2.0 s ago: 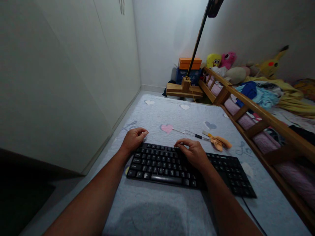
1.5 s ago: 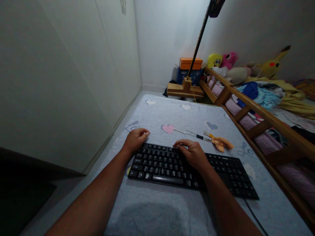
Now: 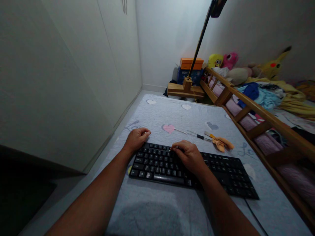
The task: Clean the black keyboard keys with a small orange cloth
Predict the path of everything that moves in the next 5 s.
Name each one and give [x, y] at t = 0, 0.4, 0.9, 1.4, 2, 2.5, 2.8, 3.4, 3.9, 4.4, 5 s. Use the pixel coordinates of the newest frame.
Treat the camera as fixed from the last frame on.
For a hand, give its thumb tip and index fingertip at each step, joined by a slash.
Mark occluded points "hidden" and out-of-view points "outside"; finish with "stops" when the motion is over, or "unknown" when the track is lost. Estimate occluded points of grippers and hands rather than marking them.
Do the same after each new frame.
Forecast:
small thin cleaning swab: [172, 149] [176, 148] [176, 149] [176, 148] [176, 147] [176, 148] [176, 148] [176, 148] [178, 149] [180, 149] [181, 148]
right hand: [175, 149]/[170, 150] [178, 148]/[174, 150] [178, 149]/[174, 150] [179, 148]/[175, 150] [179, 147]/[175, 149] [179, 148]/[175, 150] [179, 147]/[175, 150] [179, 147]/[175, 149] [180, 149]/[176, 151] [183, 147]/[180, 150] [183, 146]/[180, 149]

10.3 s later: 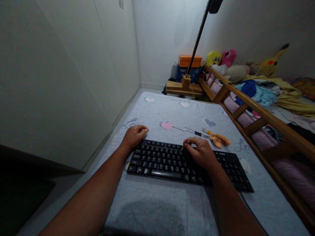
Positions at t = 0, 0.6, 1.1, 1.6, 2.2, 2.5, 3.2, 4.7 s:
right hand: [186, 145]/[183, 147] [189, 143]/[186, 145] [189, 144]/[186, 148] [189, 143]/[186, 145] [185, 143]/[182, 145] [185, 144]/[182, 146] [185, 145]/[182, 147] [181, 144]/[177, 146]

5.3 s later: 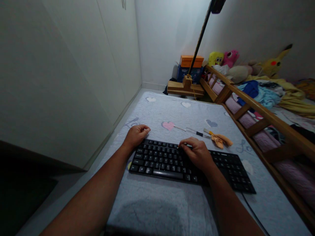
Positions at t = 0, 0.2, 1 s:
right hand: [182, 145]/[179, 147] [183, 144]/[179, 146] [178, 141]/[174, 143]

